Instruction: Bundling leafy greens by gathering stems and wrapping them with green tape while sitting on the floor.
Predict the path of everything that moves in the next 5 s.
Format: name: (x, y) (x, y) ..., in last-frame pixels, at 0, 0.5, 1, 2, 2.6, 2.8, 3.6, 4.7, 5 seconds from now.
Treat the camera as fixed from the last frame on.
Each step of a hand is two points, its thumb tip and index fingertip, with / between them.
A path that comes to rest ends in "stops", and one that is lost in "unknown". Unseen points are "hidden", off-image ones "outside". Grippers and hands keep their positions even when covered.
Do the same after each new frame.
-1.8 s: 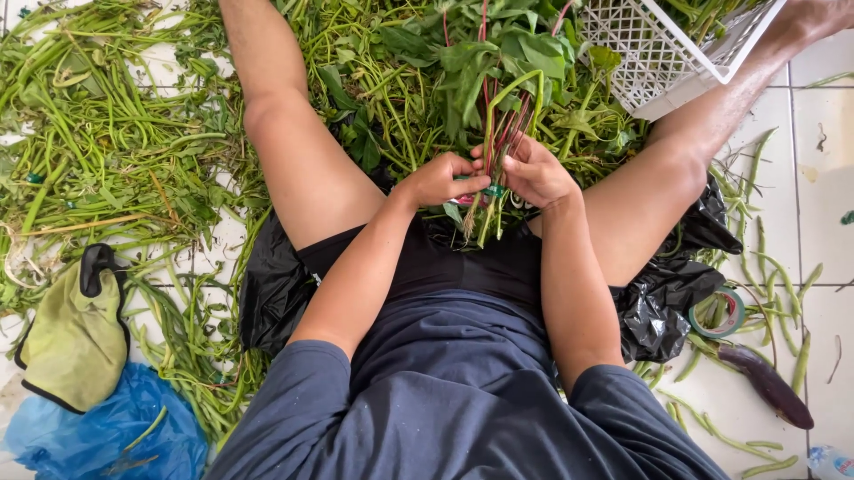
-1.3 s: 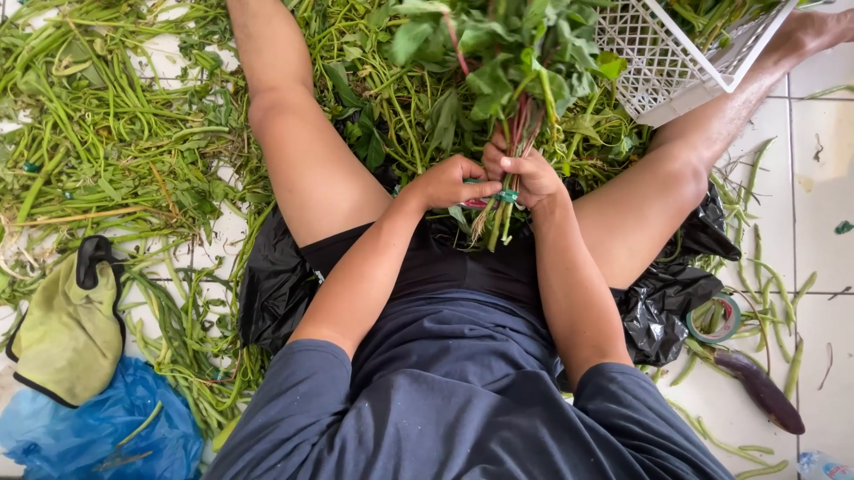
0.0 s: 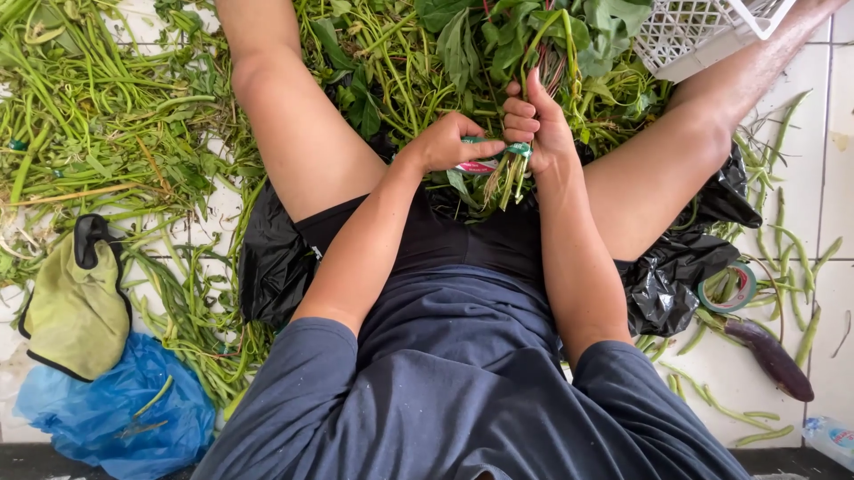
bunch of red-stemmed leafy greens: (536, 48) (540, 48) (540, 49) (508, 41) (490, 41) (493, 31) outside outside outside
roll of green tape: (476, 155) (477, 150) (475, 148) (468, 134) (464, 132) (465, 136) (470, 134) (471, 127) (477, 123)
left hand: (499, 149)/(469, 164) (502, 154)/(477, 163) (493, 152)/(465, 159) (495, 141)/(465, 152) (491, 145)/(468, 147) (493, 147)/(471, 148) (498, 145)/(475, 157) (491, 129)/(467, 144) (497, 128)/(478, 117)
right hand: (540, 74)/(518, 90) (537, 74)/(515, 91) (504, 89)/(509, 102) (493, 118)/(529, 65) (485, 96)/(491, 95) (488, 95)/(473, 96) (482, 100)/(494, 92) (483, 113)/(489, 128) (489, 105)/(501, 107)

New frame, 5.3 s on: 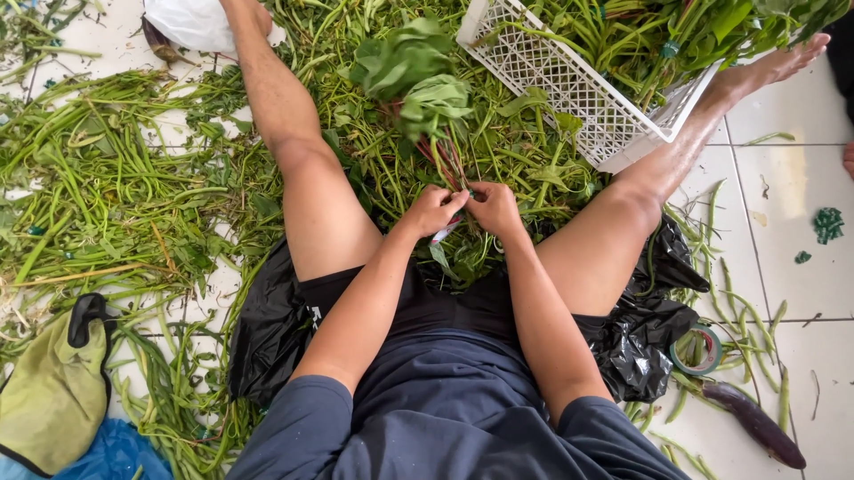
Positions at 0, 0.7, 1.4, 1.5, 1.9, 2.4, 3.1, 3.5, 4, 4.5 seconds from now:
bunch of red-stemmed leafy greens: (424, 115) (423, 116) (422, 113) (421, 115) (415, 126) (419, 132) (428, 123) (427, 142) (433, 160) (433, 155)
roll of green tape: (447, 223) (446, 229) (436, 235) (437, 239) (436, 243) (432, 240) (433, 234) (421, 242) (416, 240) (414, 239)
black-and-white handled scissors: (506, 242) (506, 242) (506, 242) (506, 242) (506, 242) (505, 241) (514, 226) (528, 226) (477, 226) (467, 238)
left hand: (470, 194)/(458, 218) (469, 206)/(465, 207) (451, 215)/(476, 191) (450, 217)/(475, 191) (444, 216)/(470, 188) (441, 213)/(464, 182) (451, 215)/(470, 189) (450, 226)/(469, 203) (446, 225)/(463, 208) (444, 225)/(460, 209)
right hand: (459, 195)/(464, 189) (461, 190)/(469, 181) (464, 199)/(471, 188) (464, 204)/(470, 194) (500, 207)/(496, 218) (501, 244)/(516, 232) (503, 231)/(523, 217) (522, 208)/(522, 215) (478, 211)/(473, 221) (463, 231)/(462, 234)

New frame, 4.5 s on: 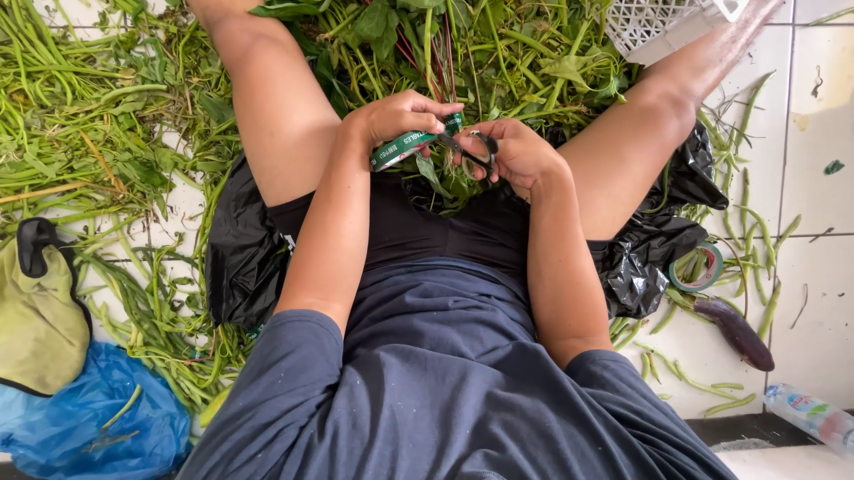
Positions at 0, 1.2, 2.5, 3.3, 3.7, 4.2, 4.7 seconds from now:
roll of green tape: (403, 149) (403, 147) (396, 181) (466, 158) (717, 184) (643, 251) (632, 252)
black-and-white handled scissors: (467, 149) (509, 117) stops
left hand: (439, 132)/(458, 110) (434, 123)/(462, 82) (404, 155)/(464, 121) (439, 112)/(455, 70) (439, 103)/(451, 86) (437, 109)/(442, 103) (395, 79)/(391, 79)
right hand: (462, 140)/(460, 142) (440, 152)/(466, 93) outside (470, 137)/(476, 119) (690, 171)/(725, 138) (645, 240)/(647, 221) (587, 116)/(591, 108)

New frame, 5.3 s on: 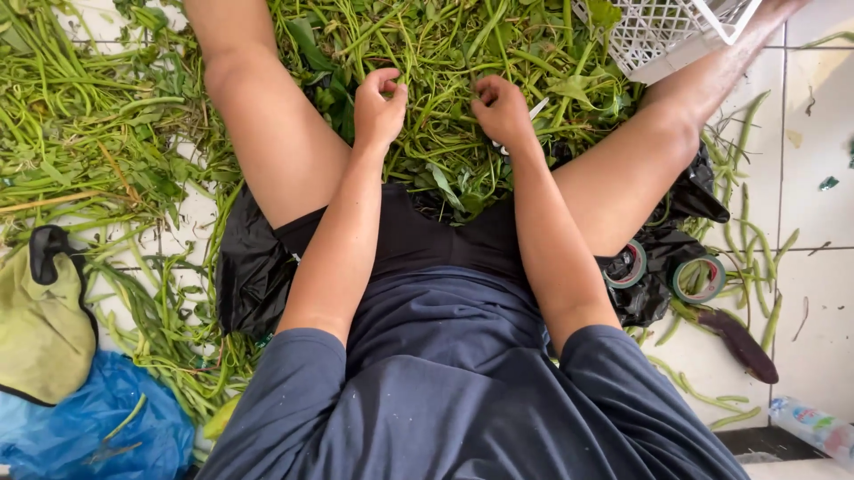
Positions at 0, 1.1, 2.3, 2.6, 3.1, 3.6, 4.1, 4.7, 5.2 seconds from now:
bunch of green water spinach stems: hidden (382, 54) (408, 56) (426, 54) (428, 61) (442, 70) (423, 65) (441, 78) (390, 61)
left hand: (404, 89)/(397, 74) (398, 59)/(372, 55) (412, 77)/(411, 82) (435, 75)/(449, 89) (436, 95)/(444, 98) (444, 102)/(461, 93) (424, 105)/(433, 96) (447, 114)/(452, 110) (387, 68)/(401, 79)
right hand: (476, 105)/(474, 92) outside (533, 62)/(536, 65) (406, 135)/(410, 133) (463, 101)/(467, 81) (516, 67)/(514, 52) (576, 62)/(571, 62) (480, 82)/(472, 64) (505, 103)/(511, 82)

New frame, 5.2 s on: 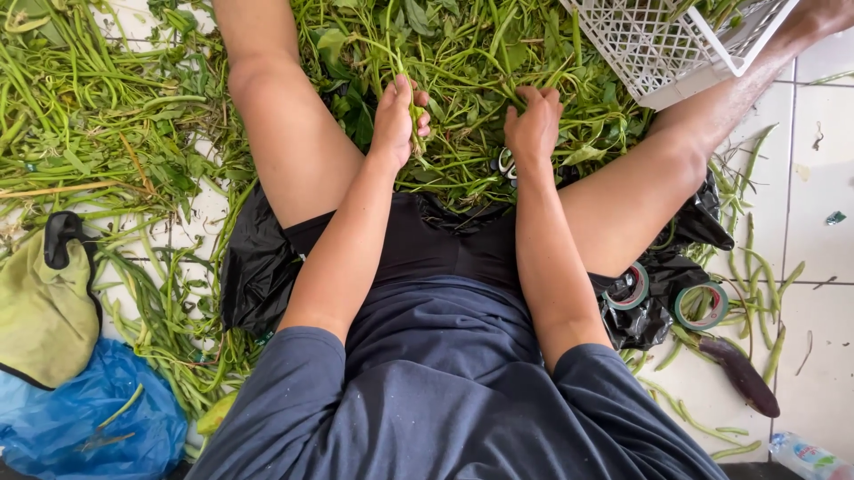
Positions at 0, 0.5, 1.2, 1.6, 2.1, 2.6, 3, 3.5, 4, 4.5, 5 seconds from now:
bunch of green water spinach stems: (403, 69) (403, 69) (406, 62) (378, 68) (417, 75) (409, 74) (454, 87) (455, 84) (407, 71) (408, 68) (416, 73)
left hand: (400, 76)/(413, 87) (407, 77)/(420, 96) (423, 82)/(428, 74) (406, 78)/(414, 81) (435, 91)/(445, 94) (390, 69)/(443, 102) (470, 138)/(464, 131) (455, 120)/(457, 98) (419, 99)/(418, 90) (421, 79)/(424, 91) (429, 83)/(434, 100)
right hand: (514, 112)/(519, 93) (523, 87)/(526, 74) (503, 101)/(518, 77) (513, 92)/(514, 81) (532, 73)/(541, 65) (518, 78)/(514, 77) (556, 53)/(559, 53) (551, 65)/(618, 41) (504, 142)/(514, 141) (544, 84)/(544, 75) (522, 84)/(546, 57)

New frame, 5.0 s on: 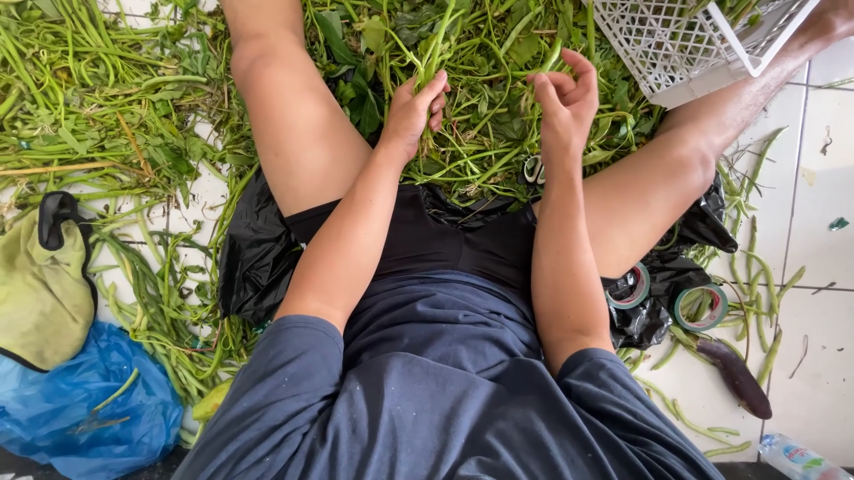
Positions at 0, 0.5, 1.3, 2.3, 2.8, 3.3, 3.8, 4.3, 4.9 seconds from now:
bunch of green water spinach stems: (428, 64) (424, 62) (425, 65) (400, 65) (400, 60) (418, 57) (420, 68) (438, 75) (446, 71)
left hand: (442, 75)/(445, 92) (436, 76)/(446, 55) (438, 83)/(443, 72) (415, 68)/(418, 59) (417, 69)/(426, 67) (435, 81)/(441, 83) (404, 62)/(442, 80) (451, 84)/(424, 90) (458, 89)/(460, 96)
right hand: (537, 80)/(562, 53) (510, 79)/(507, 57) (486, 120)/(504, 105) (459, 158)/(459, 143) (477, 120)/(477, 110) outside (484, 12)/(473, 13) (448, 118)/(463, 95) (480, 152)/(490, 161)

